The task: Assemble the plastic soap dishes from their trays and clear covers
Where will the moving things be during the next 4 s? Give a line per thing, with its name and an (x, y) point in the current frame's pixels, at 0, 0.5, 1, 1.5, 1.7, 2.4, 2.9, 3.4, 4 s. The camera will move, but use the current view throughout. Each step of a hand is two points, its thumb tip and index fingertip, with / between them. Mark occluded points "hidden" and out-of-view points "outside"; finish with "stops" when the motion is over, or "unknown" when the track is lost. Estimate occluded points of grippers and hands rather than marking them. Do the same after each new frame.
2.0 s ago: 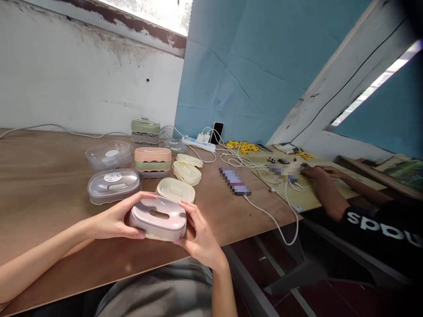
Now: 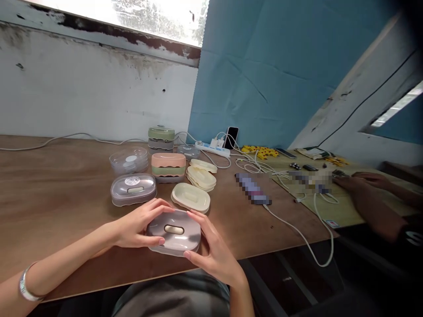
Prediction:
clear cover with round sticker: (129, 158) (129, 158) (129, 158) (129, 162) (126, 153) (174, 222) (174, 226) stops
left hand: (165, 241)/(178, 213) (155, 198)/(160, 189) (119, 167)/(121, 165) (114, 166)/(110, 165) (108, 156)/(104, 151) (158, 199)/(157, 207) (162, 205)/(162, 212) stops
right hand: (185, 253)/(187, 215) (192, 247)/(188, 212) (192, 249)/(189, 214) (191, 249)/(189, 215) (191, 249)/(189, 214) (185, 252)/(197, 207) (190, 244)/(193, 213) (193, 247)/(193, 216) (185, 250)/(193, 219)

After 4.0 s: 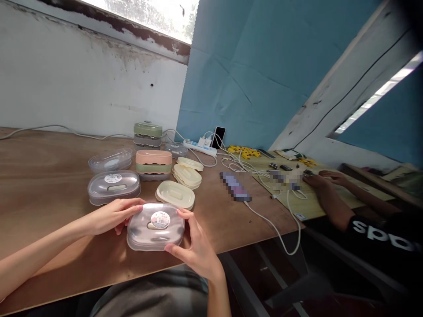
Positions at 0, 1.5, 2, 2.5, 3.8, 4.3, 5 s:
mauve slotted soap tray: (156, 230) (153, 240) (160, 234) (198, 211) stops
clear cover with round sticker: (156, 225) (155, 236) (161, 230) (199, 208) stops
cream soap dish base: (175, 195) (177, 198) (199, 205) (104, 245) (154, 223) (149, 224) (149, 224)
clear cover with round sticker: (110, 159) (110, 159) (110, 159) (110, 159) (108, 160) (141, 189) (115, 180)
left hand: (146, 205)/(148, 209) (129, 259)/(145, 222) (141, 244)/(151, 213) unknown
right hand: (166, 247)/(176, 216) (187, 216)/(188, 210) (202, 216)/(208, 219) (125, 279)/(139, 262) (170, 237)/(169, 214) (170, 239)/(179, 204) (195, 195)/(201, 178)

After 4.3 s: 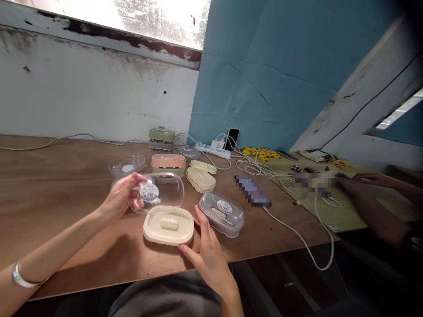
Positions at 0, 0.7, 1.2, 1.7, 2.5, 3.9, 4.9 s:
clear cover with round sticker: (157, 192) (134, 183) (125, 178) (124, 174) (122, 169) (119, 162) (123, 166)
cream soap dish base: (203, 166) (203, 166) (190, 172) (173, 180) (112, 241) (112, 241) (68, 280)
pink slotted soap tray: (168, 161) (168, 161) (168, 161) (168, 161) (168, 161) (112, 238) (96, 252)
left hand: (142, 172)/(144, 180) (116, 167)/(119, 175) (110, 165)/(101, 171) (106, 162)/(94, 170) (103, 162)/(93, 170) (90, 152)/(87, 163) (97, 155)/(90, 167)
right hand: (185, 243)/(194, 208) (210, 200)/(216, 182) unknown

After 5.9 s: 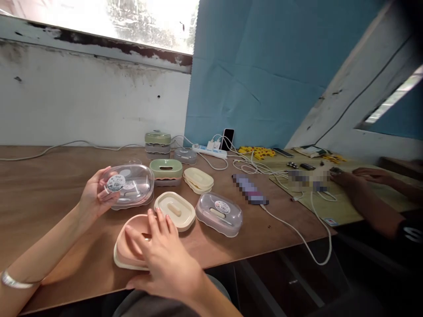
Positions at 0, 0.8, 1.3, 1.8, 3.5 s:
clear cover with round sticker: (128, 185) (127, 183) (127, 183) (128, 184) (137, 213)
pink slotted soap tray: (137, 240) (131, 238) (124, 249) (124, 247) (131, 242)
left hand: (110, 170)/(104, 179) (109, 169)/(99, 179) (110, 168)/(99, 179) (109, 168)/(100, 178) (134, 186)/(121, 192)
right hand: (122, 294)/(125, 228) (129, 271)/(127, 223) (117, 296)/(119, 236) (124, 288)/(127, 218) (138, 244)/(173, 194)

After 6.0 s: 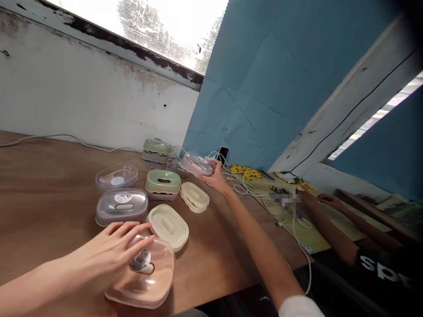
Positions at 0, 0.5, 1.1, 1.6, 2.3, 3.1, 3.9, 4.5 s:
mauve slotted soap tray: (197, 166) (183, 161) stops
clear cover with round sticker: (198, 162) (185, 156) hidden hidden hidden hidden hidden hidden
cream soap dish base: (168, 226) (168, 226) (168, 226) (168, 226) (168, 225) (169, 225) (167, 245) (167, 245)
clear cover with round sticker: (142, 268) (173, 191) (191, 146) (190, 152) (185, 152) stops
pink slotted soap tray: (141, 274) (174, 193) (192, 148) (190, 155) (185, 156) stops
green slotted soap tray: (163, 181) (163, 181) (163, 181) (163, 181) (163, 181) (163, 181) (164, 180) (169, 217)
clear cover with round sticker: (117, 178) (117, 178) (117, 178) (117, 178) (117, 178) (122, 174) (108, 173) (99, 169)
right hand: (199, 177)/(210, 162) (186, 168)/(191, 155) (204, 163)/(210, 157) (196, 159)/(202, 148) (185, 227)/(180, 203) (177, 245)/(182, 211) (176, 189)/(171, 185) (182, 233)/(174, 226)

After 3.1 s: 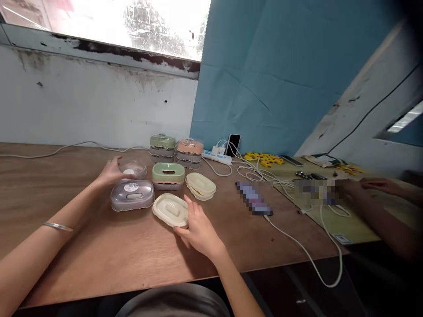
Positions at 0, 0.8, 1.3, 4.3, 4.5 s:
cream soap dish base: (172, 210) (163, 224) (163, 224) hidden hidden
green slotted soap tray: (169, 173) (169, 172) (168, 202) (177, 215) (174, 214)
clear cover with round sticker: (132, 169) (122, 169) (114, 167) hidden (118, 171)
left hand: (136, 176)/(122, 157) (112, 166)/(111, 166) (108, 166)/(109, 168) unknown
right hand: (179, 228)/(184, 198) (179, 179)/(174, 176) (180, 215)/(172, 209) (182, 232)/(191, 204) (177, 236)/(189, 203)

